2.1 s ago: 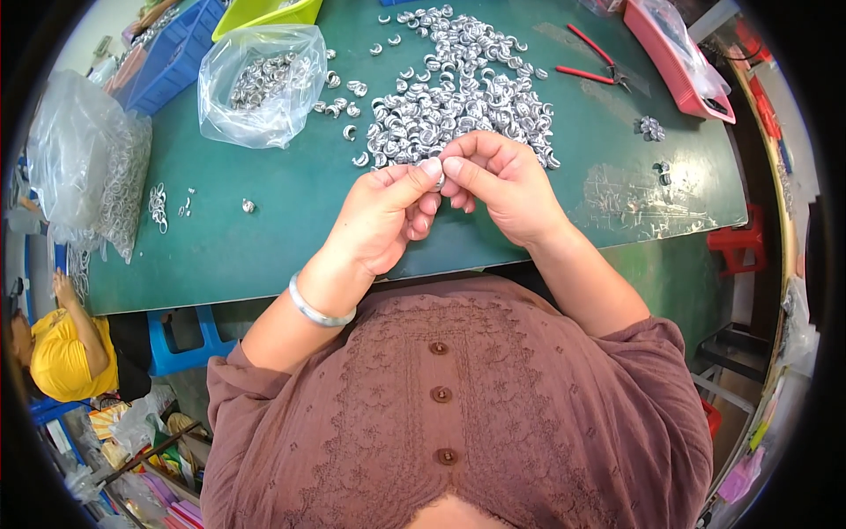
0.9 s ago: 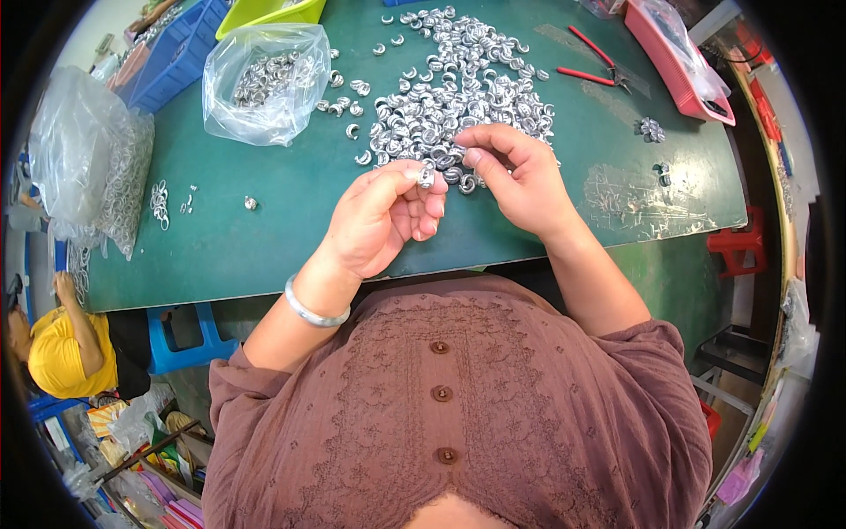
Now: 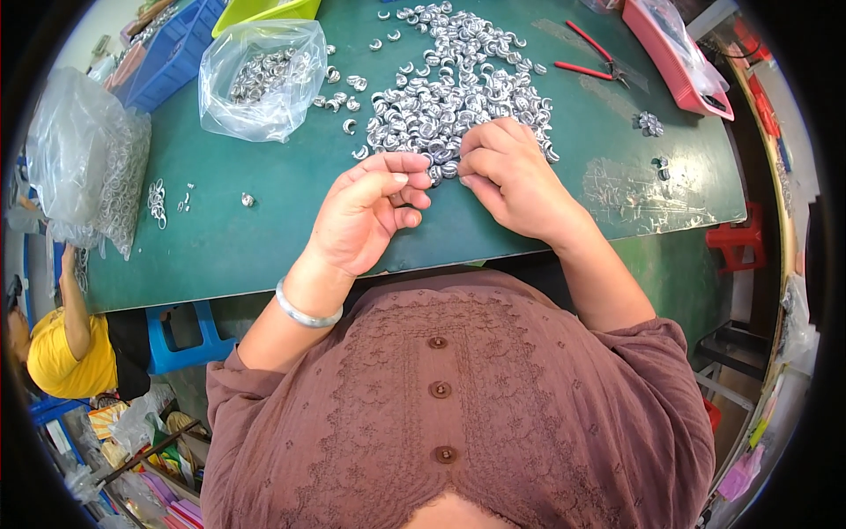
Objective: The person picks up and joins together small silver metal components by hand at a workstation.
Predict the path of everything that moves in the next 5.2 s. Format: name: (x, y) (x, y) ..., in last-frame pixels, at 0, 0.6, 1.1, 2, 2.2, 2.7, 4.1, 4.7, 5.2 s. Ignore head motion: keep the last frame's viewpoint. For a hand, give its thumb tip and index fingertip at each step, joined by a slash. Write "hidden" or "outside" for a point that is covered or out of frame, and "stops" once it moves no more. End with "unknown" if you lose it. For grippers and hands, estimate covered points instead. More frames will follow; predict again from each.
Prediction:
small curved silver metal component: hidden (469, 183) (452, 166) (450, 171) (448, 171) (436, 167) (427, 178) (402, 182) hidden
left hand: (397, 175)/(421, 162) (428, 183)/(438, 178) (445, 188)/(441, 181) (449, 181)/(448, 173) (441, 180)/(443, 174) (419, 154)/(433, 166) (414, 168)/(439, 167) (390, 182)/(414, 164) (413, 183)/(422, 196)
right hand: (473, 183)/(469, 174) (478, 186)/(479, 170) (459, 176)/(453, 145) (459, 187)/(458, 168) (460, 183)/(458, 165) (451, 180)/(447, 167) (469, 171)/(461, 159) (454, 193)/(449, 184) (447, 201)/(445, 188)

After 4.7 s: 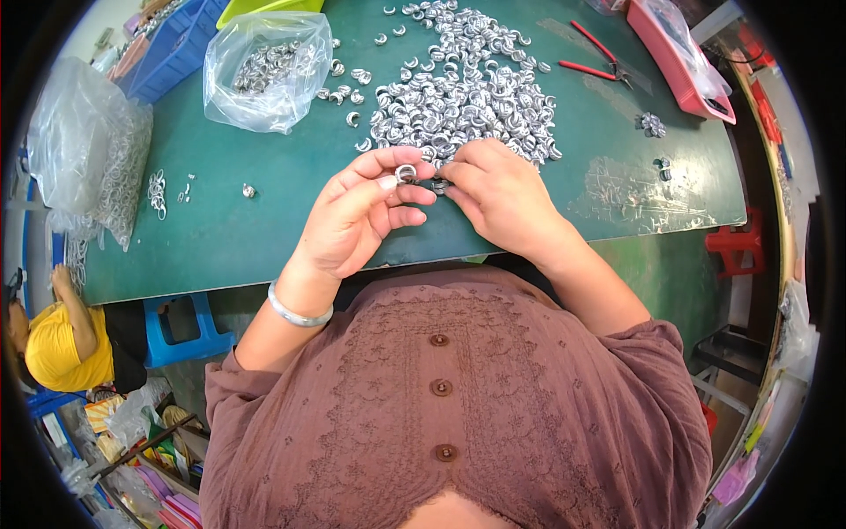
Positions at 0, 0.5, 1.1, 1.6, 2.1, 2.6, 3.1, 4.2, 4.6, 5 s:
small curved silver metal component: hidden hidden (406, 226) (406, 230) (407, 227) (410, 228) (390, 218) (392, 200) stops
small curved silver metal component: (406, 175) hidden hidden (412, 216) (410, 213) (413, 215) (397, 204) hidden hidden hidden
left hand: (394, 174)/(418, 157) (417, 176)/(425, 189) (424, 178)/(440, 192) (419, 178)/(442, 194) (416, 171)/(436, 193) (409, 172)/(444, 191) (387, 186)/(412, 184) (435, 182)/(434, 176) (422, 179)/(429, 166) (430, 185)/(430, 165)
right hand: (457, 188)/(453, 178) (451, 195)/(449, 182) (451, 190)/(448, 153) (452, 189)/(446, 172) (446, 190)/(444, 153) (450, 186)/(444, 148) (448, 176)/(445, 161) (446, 182)/(442, 165) (457, 172)/(446, 162) (448, 181)/(442, 175)

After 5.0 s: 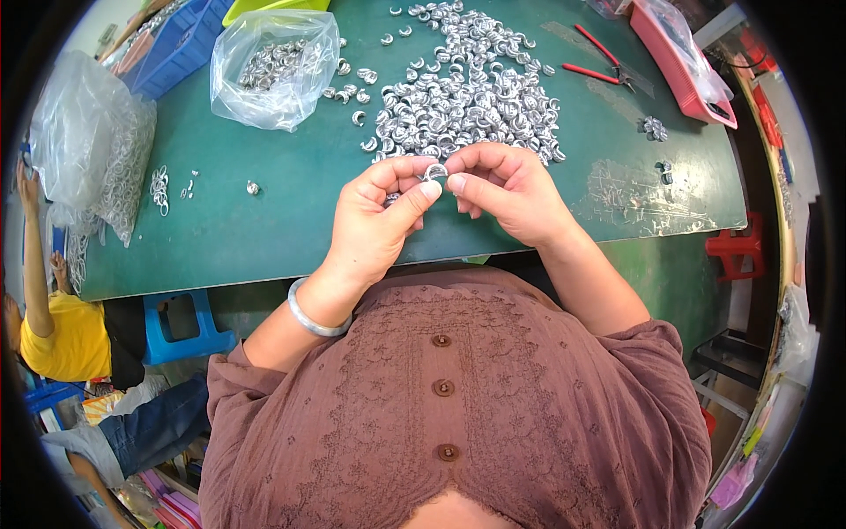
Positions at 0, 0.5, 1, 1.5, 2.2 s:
small curved silver metal component: (391, 200) (395, 203) (393, 198) (413, 206) (360, 218)
small curved silver metal component: (435, 173) (439, 176) (438, 181) (457, 178) (470, 172)
left hand: (435, 185)/(435, 165) (439, 194)/(439, 161) (437, 192)/(431, 148) (405, 178)/(424, 170) (351, 184)/(368, 175)
right hand: (453, 181)/(446, 175) (452, 184)/(449, 176) (453, 189)/(448, 173) (458, 185)/(452, 169) (474, 167)/(463, 161)

